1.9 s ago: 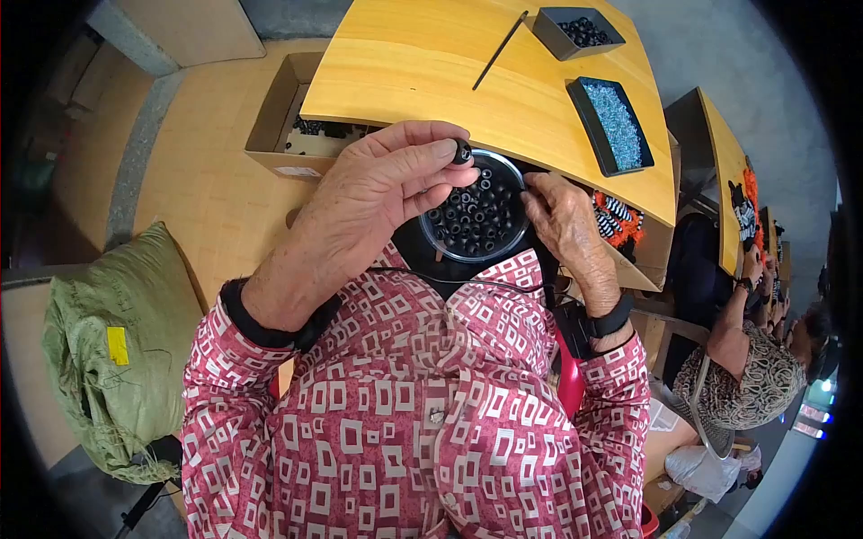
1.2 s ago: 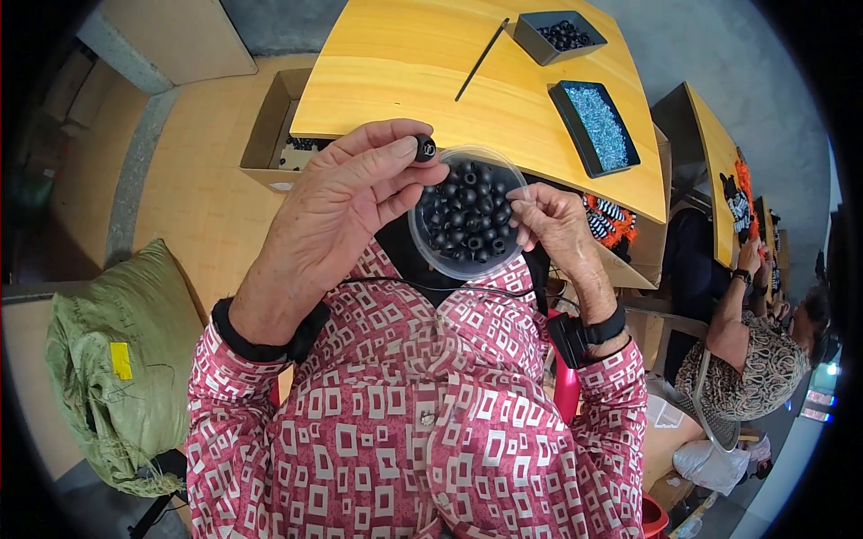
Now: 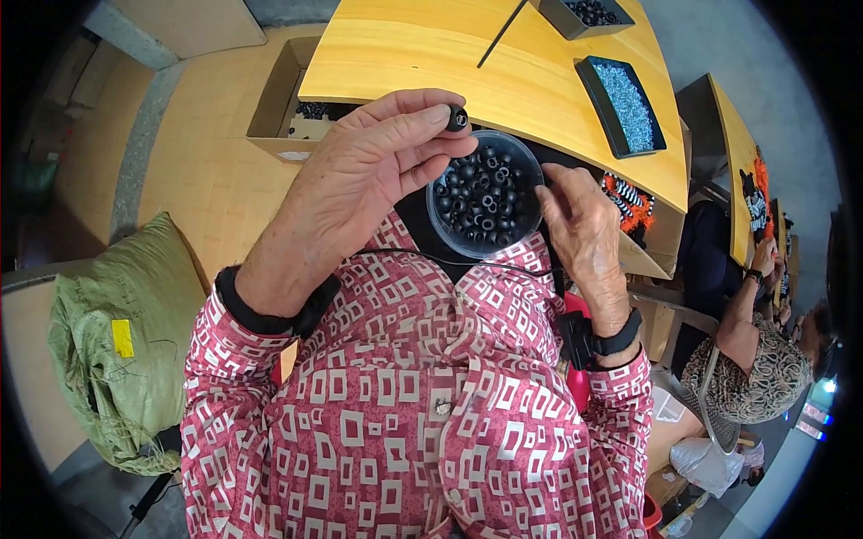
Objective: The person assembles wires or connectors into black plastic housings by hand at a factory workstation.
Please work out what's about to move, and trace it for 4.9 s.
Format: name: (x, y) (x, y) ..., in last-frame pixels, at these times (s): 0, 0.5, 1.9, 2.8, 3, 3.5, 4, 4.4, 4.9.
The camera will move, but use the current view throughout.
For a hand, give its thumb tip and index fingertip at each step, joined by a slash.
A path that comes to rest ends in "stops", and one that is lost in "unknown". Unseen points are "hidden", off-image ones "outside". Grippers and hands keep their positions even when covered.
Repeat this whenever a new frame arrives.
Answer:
right hand: (547, 193)/(549, 175) (515, 204)/(513, 189) (533, 197)/(521, 184) (497, 220)/(493, 200) (498, 211)/(494, 197) (535, 174)/(534, 156) (525, 190)/(521, 188) (522, 215)/(522, 212) (531, 194)/(525, 194)

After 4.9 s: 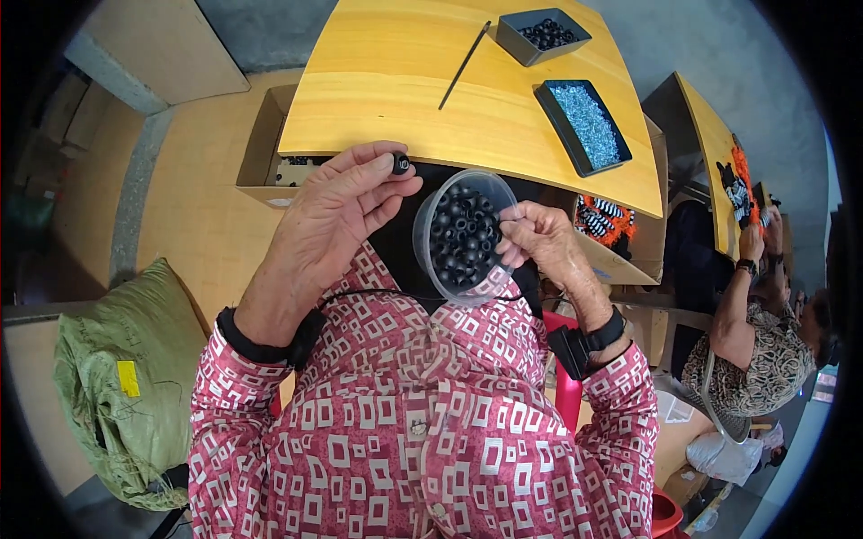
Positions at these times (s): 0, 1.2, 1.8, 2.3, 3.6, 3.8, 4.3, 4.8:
clear plastic bowl of black housings: (465, 239) (454, 233) (466, 228) (460, 222) (474, 110) (474, 110) (474, 110) (468, 143)
round black plastic housing: (399, 163) (402, 165) (401, 169) (400, 166) (378, 162) (374, 159) (397, 170) (394, 177)
left hand: (376, 161)/(393, 148) (380, 163)/(398, 149) (375, 170)/(396, 151) (373, 165)/(395, 147) (353, 163)/(375, 144) (350, 159)/(373, 144) (377, 164)/(391, 156) (377, 166)/(392, 157)
right hand: (500, 224)/(495, 225) (507, 223)/(499, 214) (515, 221)/(508, 207) (507, 215)/(500, 209) (441, 282)/(446, 278) (438, 287)/(445, 283) (520, 126)/(518, 104) (529, 154)/(525, 132)

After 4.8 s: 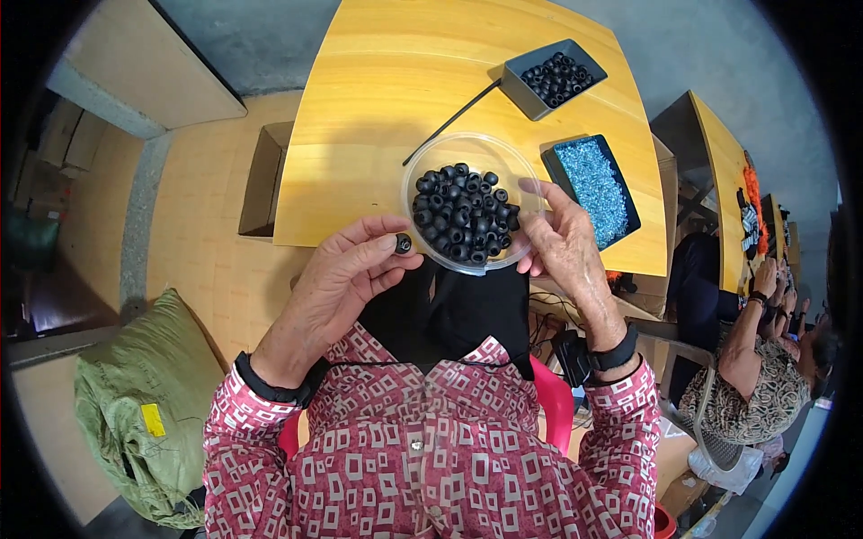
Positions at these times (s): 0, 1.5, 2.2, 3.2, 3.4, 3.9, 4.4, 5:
clear plastic bowl of black housings: (471, 203) (491, 158) (486, 163) (477, 166) stops
round black plastic housing: (402, 244) (417, 229) (410, 238) (407, 239) (410, 238) (410, 237) (415, 233) (456, 252)
left hand: (387, 235)/(401, 222) (398, 218)/(416, 189) (394, 231)/(412, 208) (393, 229)/(412, 213) (393, 230)/(414, 213) (394, 229)/(415, 214) (397, 227)/(418, 212) (432, 249)/(457, 231)
right hand: (528, 214)/(526, 188) (543, 189)/(537, 160) (534, 198)/(542, 169) (498, 191)/(497, 155) (488, 158)/(485, 142) (468, 155)/(466, 149) (467, 157)/(473, 151) (498, 238)/(489, 222)

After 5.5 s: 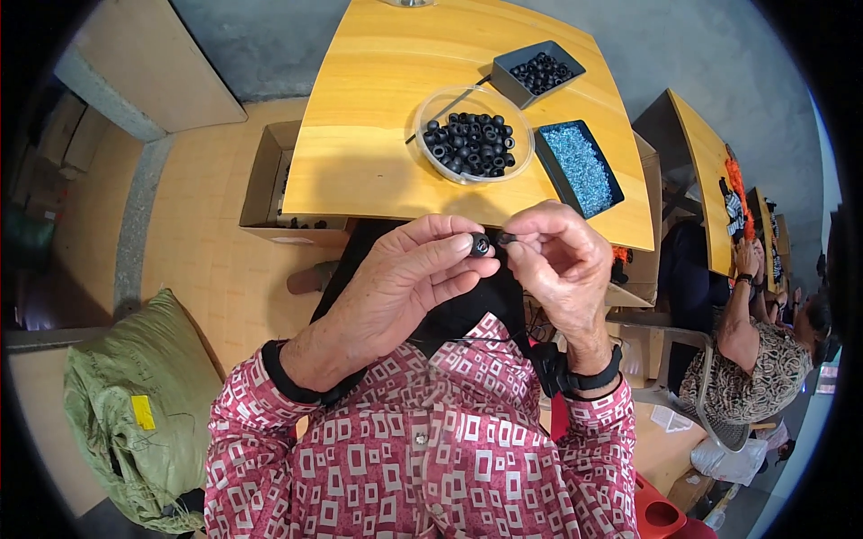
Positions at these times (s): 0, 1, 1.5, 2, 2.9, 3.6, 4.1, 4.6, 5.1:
round black plastic housing: (479, 244) (492, 275) (488, 276) (489, 274) (481, 274) (478, 267) (472, 270) (474, 263) (471, 263)
small black connector insert: (506, 239) (506, 273) (503, 271) (508, 276) (492, 271) (496, 264) (482, 270) (494, 262) (481, 262)
left hand: (456, 241)/(476, 227) (471, 278)/(488, 252) (468, 279)/(485, 255) (471, 279)/(485, 254) (470, 281)/(480, 257) (467, 274)/(476, 254) (468, 276)/(473, 254) stops
right hand: (510, 249)/(509, 230) (510, 285)/(517, 263) (508, 285)/(510, 263) (515, 284)/(513, 264) (503, 284)/(501, 262) (501, 274)/(498, 252) (495, 278)/(492, 259) stops

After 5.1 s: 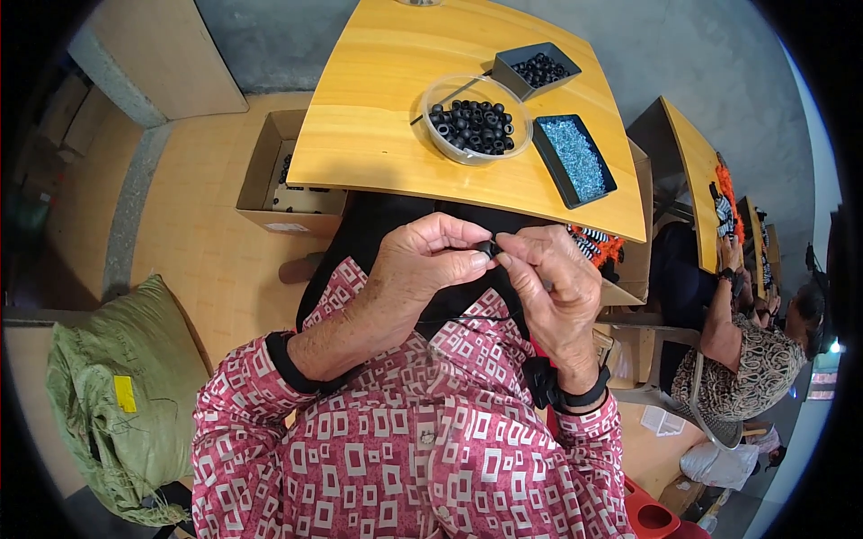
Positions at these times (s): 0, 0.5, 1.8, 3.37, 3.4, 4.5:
round black plastic housing: (485, 249) (484, 247) (493, 259) (501, 284) (502, 283) (495, 263)
left hand: (481, 258)/(482, 238) (480, 253)/(480, 238) (479, 253)/(487, 250) (487, 278)/(489, 244) (486, 277)/(489, 243) (480, 261)/(486, 255)
right hand: (509, 257)/(507, 240) (499, 260)/(499, 236) (487, 275)/(497, 231) (493, 287)/(511, 254) (492, 286)/(511, 253) (480, 275)/(501, 231)

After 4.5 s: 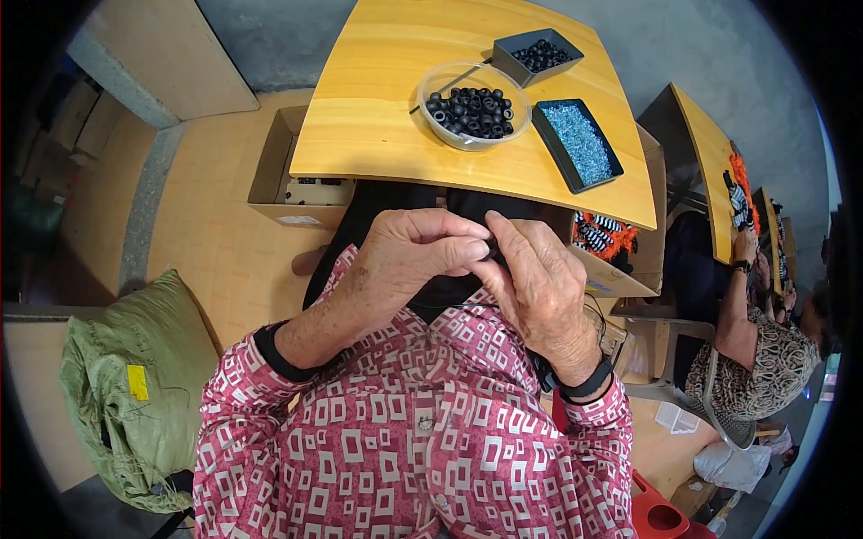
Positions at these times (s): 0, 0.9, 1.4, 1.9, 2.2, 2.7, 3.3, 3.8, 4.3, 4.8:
left hand: (475, 246)/(482, 240) (481, 278)/(490, 252) (480, 276)/(488, 250) (479, 274)/(486, 250) (475, 267)/(480, 244) (479, 266)/(486, 240) (476, 263)/(482, 240) (472, 254)/(475, 232) (469, 242)/(474, 226) (474, 247)/(487, 239)
right hand: (477, 261)/(495, 215) (514, 269)/(511, 246) (511, 268)/(510, 248) (505, 265)/(508, 251) (498, 268)/(499, 247) (514, 263)/(515, 244) (499, 266)/(503, 246) (481, 268)/(491, 234) (480, 262)/(492, 231) (484, 257)/(494, 225)

